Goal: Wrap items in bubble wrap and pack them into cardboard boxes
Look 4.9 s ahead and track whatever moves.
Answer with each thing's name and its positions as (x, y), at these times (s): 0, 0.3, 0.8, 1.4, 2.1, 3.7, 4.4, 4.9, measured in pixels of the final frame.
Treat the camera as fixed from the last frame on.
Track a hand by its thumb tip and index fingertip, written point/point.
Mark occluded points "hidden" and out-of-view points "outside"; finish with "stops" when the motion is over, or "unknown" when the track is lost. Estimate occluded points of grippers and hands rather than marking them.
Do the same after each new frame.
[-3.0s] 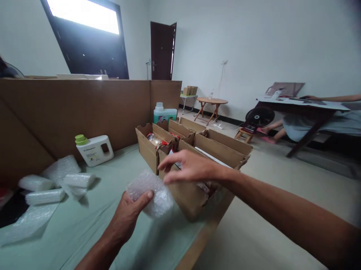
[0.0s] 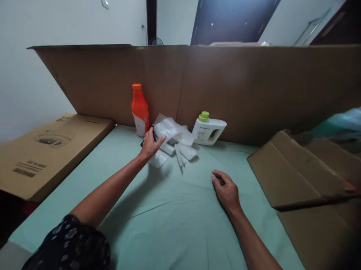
flat bubble wrap piece: (159, 159) (158, 157) (163, 151) hidden hidden hidden hidden hidden
cardboard box with red and white packet: (324, 240) (324, 240) (324, 240) (324, 240) (324, 240) (179, 215) (178, 171) (177, 172)
right hand: (214, 175)/(209, 171) (213, 174)/(209, 171) (213, 175)/(209, 173) (213, 175)/(208, 172) (214, 176)/(208, 174) outside (198, 204)/(196, 194) (177, 134)/(175, 132)

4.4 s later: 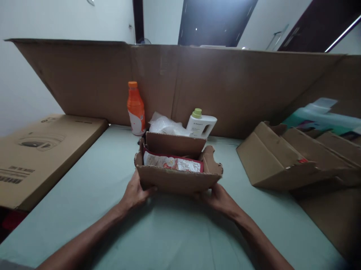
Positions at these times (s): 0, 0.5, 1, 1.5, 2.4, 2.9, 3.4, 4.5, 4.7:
small bubble wrap sheet: (161, 125) (164, 128) (230, 184) (228, 188) (217, 194) (188, 230) (188, 230) (179, 232) (179, 230)
cardboard box with red and white packet: (177, 167) (176, 166) (175, 166) (175, 167) (177, 162) (178, 161) (183, 169) (178, 157) (178, 157)
right hand: (198, 194)/(196, 185) (175, 131)/(173, 129) (242, 196)/(241, 192) (196, 190)/(198, 183) (220, 222)/(208, 210) (205, 184)/(209, 169) (203, 190)/(202, 184) (189, 194)/(189, 185) (202, 224)/(196, 205)

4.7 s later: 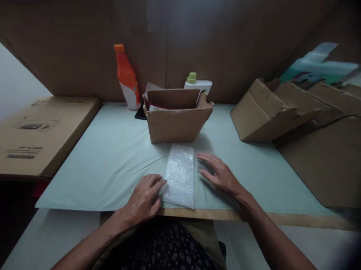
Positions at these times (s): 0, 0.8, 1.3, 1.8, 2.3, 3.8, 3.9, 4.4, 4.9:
small bubble wrap sheet: (180, 176) (178, 173) (178, 170) (176, 174) (172, 176) hidden (175, 118) (163, 126) (150, 133)
cardboard box with red and white packet: (176, 117) (176, 117) (176, 117) (176, 117) (176, 117) (173, 108) (173, 108) (179, 114) (146, 124)
left hand: (156, 196)/(167, 181) (167, 186)/(169, 174) (169, 183)/(169, 172) (170, 181)/(172, 168) (169, 180)/(160, 162) (160, 122)/(165, 117) (159, 119)/(163, 112) (160, 124)/(150, 110) (131, 154)/(124, 145)
right hand: (199, 169)/(194, 157) (190, 185)/(186, 177) (187, 191)/(179, 182) (186, 187)/(182, 177) (182, 180)/(177, 173) unknown

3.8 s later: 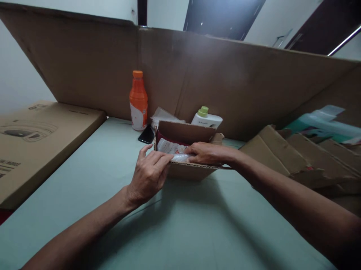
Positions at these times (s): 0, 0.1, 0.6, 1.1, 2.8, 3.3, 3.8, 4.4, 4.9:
small bubble wrap sheet: hidden (183, 155) (170, 163) (154, 172) hidden hidden hidden hidden hidden
cardboard box with red and white packet: (189, 153) (189, 153) (189, 153) (155, 172) outside (42, 97) (50, 95) (38, 97) (38, 97)
left hand: (169, 162)/(175, 157) (168, 158)/(175, 152) (165, 159)/(156, 139) (126, 201)/(118, 181) (37, 143)/outside (59, 118)/(25, 106) (61, 115)/(28, 103) (81, 137)/(62, 125) (109, 173)/(109, 163)

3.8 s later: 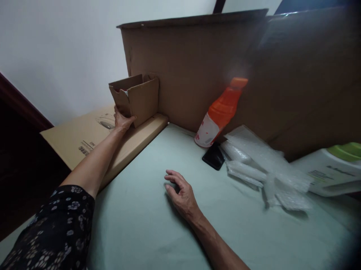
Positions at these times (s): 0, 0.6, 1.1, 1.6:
left hand: (135, 117)/(117, 104) (147, 143)/(136, 128) (167, 195)/(166, 180) (166, 196)/(164, 183)

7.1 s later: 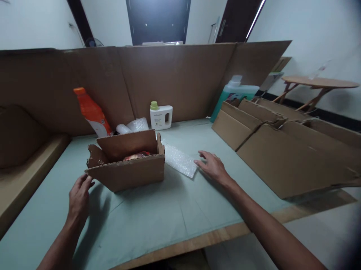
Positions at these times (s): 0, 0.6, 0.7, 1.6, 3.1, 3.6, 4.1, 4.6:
long bubble wrap sheet: (178, 160) (190, 174) (189, 175) (189, 174) (145, 212) (145, 212) (150, 203) (152, 197)
cardboard box with red snack packets: (130, 162) (130, 162) (130, 162) (130, 162) (141, 138) stops
right hand: (195, 161)/(195, 153) (203, 177)/(204, 173) (192, 176)/(192, 169) (198, 179)/(198, 172) (157, 153)/(158, 150) (156, 166)/(156, 164) (149, 163)/(148, 164) (149, 161)/(148, 162)

